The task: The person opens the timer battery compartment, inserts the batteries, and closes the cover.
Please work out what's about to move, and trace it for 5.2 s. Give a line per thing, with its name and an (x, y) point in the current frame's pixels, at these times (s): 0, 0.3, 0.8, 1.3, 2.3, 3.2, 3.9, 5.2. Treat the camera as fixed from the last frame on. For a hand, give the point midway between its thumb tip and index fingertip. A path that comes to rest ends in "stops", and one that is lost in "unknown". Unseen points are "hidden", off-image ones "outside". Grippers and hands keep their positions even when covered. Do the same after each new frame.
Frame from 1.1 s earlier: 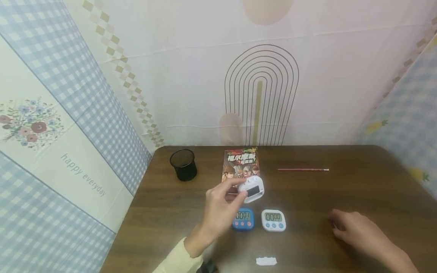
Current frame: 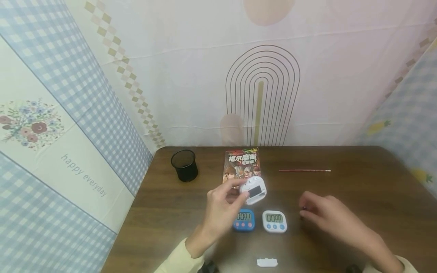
white digital timer: (253, 190) (254, 191) (254, 191) (254, 190) (256, 193) (259, 195) stops
small black battery: (302, 209) (290, 208) (273, 204) (268, 199) (259, 203) (262, 204) stops
left hand: (250, 188) (251, 189) (250, 189) (250, 189) (254, 191) (256, 194) stops
right hand: (301, 211) (290, 208) (274, 203) (272, 202) (259, 209) (261, 203) (259, 194) (258, 197)

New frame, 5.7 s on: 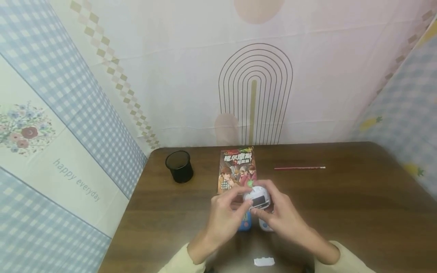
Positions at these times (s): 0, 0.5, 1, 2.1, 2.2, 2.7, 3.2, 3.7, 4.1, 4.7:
white digital timer: (257, 198) (249, 191) (248, 189) (249, 191) (249, 190) (249, 190) (249, 190) (246, 187) (245, 186) (249, 190)
small black battery: (261, 206) (251, 199) (250, 197) (252, 198) (252, 198) (252, 197) (251, 197) (249, 194) (249, 193) (253, 196)
white battery cover: (264, 262) (264, 262) (264, 262) (259, 258) (259, 258) (252, 243) (256, 219) (258, 201) stops
left hand: (254, 196) (245, 187) (244, 186) (245, 187) (245, 187) (245, 187) (245, 187) (242, 184) (241, 183) (246, 187)
right hand: (253, 198) (254, 202) (258, 251) (264, 257) (264, 257) (251, 241) (251, 222) (256, 202) (260, 206) (261, 202)

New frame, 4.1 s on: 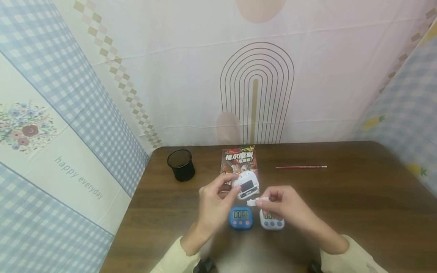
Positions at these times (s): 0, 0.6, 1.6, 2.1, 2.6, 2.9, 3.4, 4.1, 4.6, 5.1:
white digital timer: (246, 185) (250, 188) (253, 191) (253, 192) (253, 191) (253, 190) (252, 190) (251, 191) (240, 199) (237, 197)
white battery cover: (257, 202) (256, 199) (256, 201) (256, 201) (255, 200) (255, 200) (254, 199) (255, 200) (244, 207) hidden
left hand: (242, 182) (246, 185) (249, 189) (250, 188) (249, 187) (249, 187) (248, 187) (246, 189) (231, 200) (232, 204)
right hand: (261, 205) (261, 201) (259, 195) (258, 194) (258, 191) (259, 188) (258, 189) (251, 192) (239, 200) (234, 198)

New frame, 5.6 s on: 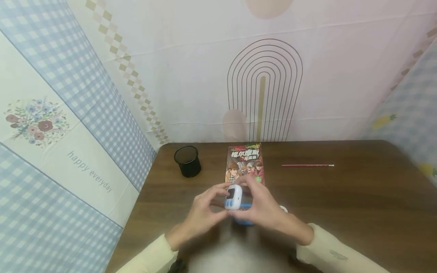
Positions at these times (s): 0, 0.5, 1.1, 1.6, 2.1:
white digital timer: (234, 197) (223, 200) (217, 211) stops
left hand: (232, 203) (221, 205) (216, 216) (215, 218) (217, 201)
right hand: (233, 198) (227, 202) (223, 213) (223, 216) (227, 211)

